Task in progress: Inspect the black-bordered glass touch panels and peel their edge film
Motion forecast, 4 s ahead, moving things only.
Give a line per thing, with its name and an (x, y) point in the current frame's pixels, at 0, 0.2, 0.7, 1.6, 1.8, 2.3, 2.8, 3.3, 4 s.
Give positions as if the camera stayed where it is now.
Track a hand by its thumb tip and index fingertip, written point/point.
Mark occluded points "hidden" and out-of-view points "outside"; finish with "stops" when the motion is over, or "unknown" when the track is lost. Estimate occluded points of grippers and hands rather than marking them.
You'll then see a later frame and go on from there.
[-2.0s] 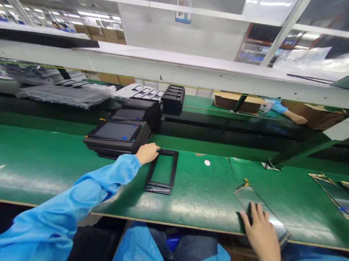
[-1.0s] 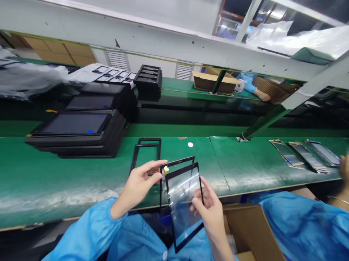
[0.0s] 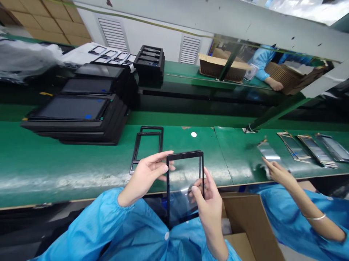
black-bordered glass touch panel: (186, 190) (186, 189) (183, 200) (182, 188) (182, 192) (183, 195) (172, 197) (181, 199) (185, 197)
black plastic bezel frame: (185, 188) (185, 187) (183, 200) (182, 188) (182, 192) (183, 195) (172, 197) (181, 199) (185, 197)
left hand: (171, 166)/(172, 152) (171, 165)/(172, 152) (171, 177)/(173, 164) (171, 172)/(167, 162) (172, 172)/(166, 162) (177, 176)/(182, 169) (187, 182)/(197, 178) (180, 175)/(182, 168) (179, 178)/(183, 167)
right hand: (194, 184)/(203, 168) (194, 185)/(203, 169) (207, 172)/(202, 168) (222, 175)/(212, 182) (220, 176)/(212, 186) (213, 185)/(210, 181) (201, 185)/(195, 173) (216, 176)/(200, 183) (220, 173)/(209, 167)

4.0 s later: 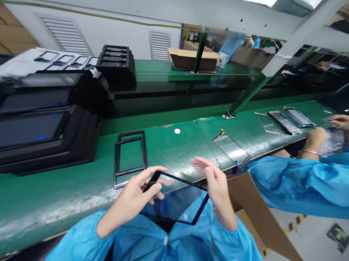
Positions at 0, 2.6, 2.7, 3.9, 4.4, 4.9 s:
black-bordered glass touch panel: (174, 198) (35, 133) (35, 133) (35, 133) hidden hidden
black plastic bezel frame: (174, 198) (35, 133) (35, 133) (35, 133) hidden hidden
right hand: (203, 165)/(193, 162) (165, 165)/(166, 152) unknown

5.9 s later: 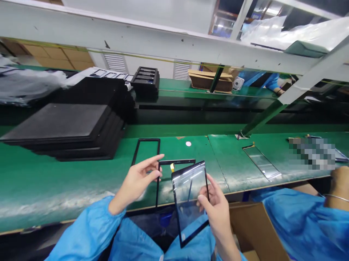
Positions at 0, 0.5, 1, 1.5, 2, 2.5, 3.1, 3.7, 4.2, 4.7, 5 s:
black-bordered glass touch panel: (192, 203) (188, 206) (186, 202) (185, 199) (184, 209) (187, 216) (182, 199) (180, 207) (175, 208) (183, 210) (186, 208)
black plastic bezel frame: (176, 185) (181, 190) (184, 199) (185, 200) (184, 211) (186, 218) (180, 201) (180, 208) (174, 209) (182, 211) (185, 208)
left hand: (162, 171)/(163, 156) (166, 176)/(168, 163) (171, 180)/(172, 165) (171, 180)/(172, 165) (170, 187)/(172, 175) (179, 201)/(188, 177) (164, 182)/(160, 174) (177, 192)/(184, 185) (180, 187)/(187, 180) (175, 185)/(178, 176) (179, 191)/(182, 180)
right hand: (200, 192)/(206, 175) (195, 196)/(201, 178) (195, 197)/(204, 179) (194, 197)/(204, 179) (204, 181)/(202, 173) (190, 189)/(188, 181) (214, 183)/(207, 190) (205, 193)/(201, 190) (202, 190)/(192, 180) (207, 184)/(196, 190) (210, 182)/(200, 179)

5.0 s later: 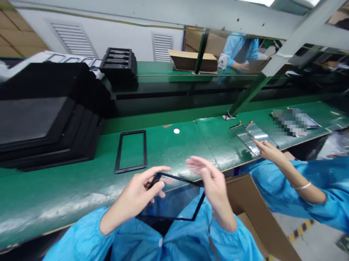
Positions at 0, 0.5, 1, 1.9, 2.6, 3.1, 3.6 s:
black-bordered glass touch panel: (173, 197) (175, 189) (140, 186) outside stops
black plastic bezel frame: (173, 197) (175, 189) (140, 186) outside stops
black-bordered glass touch panel: (244, 139) (244, 139) (244, 139) (244, 139) (205, 179) (178, 189) (172, 188)
black plastic bezel frame: (131, 151) (131, 151) (131, 151) (131, 151) (131, 149) (170, 173) (175, 183)
left hand: (167, 181)/(171, 169) (163, 176)/(168, 163) (130, 165)/(131, 140) outside (121, 132)/(119, 131) (151, 164)/(152, 151) (158, 169)/(159, 156)
right hand: (199, 166)/(189, 165) (199, 175)/(198, 172) (186, 173)/(180, 165) (217, 153)/(216, 149) (212, 183)/(203, 176) (190, 178)/(198, 163) (186, 179)/(194, 163)

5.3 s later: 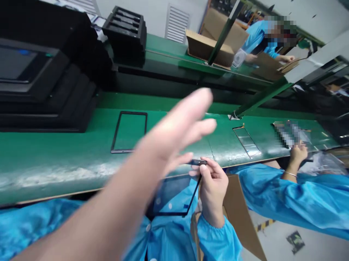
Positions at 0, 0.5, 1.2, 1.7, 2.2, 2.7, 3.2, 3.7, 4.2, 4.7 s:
black-bordered glass touch panel: (177, 188) (172, 189) (164, 189) (162, 178) (162, 179) (162, 186) (163, 190) (168, 193) (169, 175) (168, 183)
black plastic bezel frame: (177, 188) (172, 189) (164, 189) (162, 178) (162, 179) (162, 186) (162, 190) (167, 193) (168, 175) (167, 183)

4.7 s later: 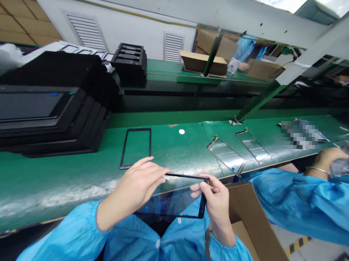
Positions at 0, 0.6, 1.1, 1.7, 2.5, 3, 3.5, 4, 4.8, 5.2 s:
black-bordered glass touch panel: (172, 196) (22, 81) (12, 74) (26, 78) stops
black plastic bezel frame: (172, 196) (22, 81) (12, 74) (26, 78) stops
black-bordered glass touch panel: (253, 146) (253, 146) (253, 146) (201, 176) (175, 183) (169, 189) (169, 193) (172, 188) (168, 186) (169, 204)
black plastic bezel frame: (136, 148) (136, 148) (136, 148) (138, 148) (162, 172) (164, 176) (164, 178) (169, 186) (173, 185) (171, 204)
left hand: (166, 179)/(172, 174) outside outside (131, 135)/(130, 132) (148, 157)/(150, 143) (150, 165)/(150, 149) (149, 166)/(149, 151) (153, 171)/(155, 155) (156, 170)/(156, 154) (156, 183)/(159, 167)
right hand: (198, 180)/(195, 176) (208, 174)/(204, 169) (218, 165)/(217, 160) (208, 186)/(198, 179) (185, 179)/(191, 165) (180, 182)/(186, 168) (180, 184)/(186, 170) (184, 184)/(191, 168) (187, 184)/(192, 169) (193, 169)/(190, 165)

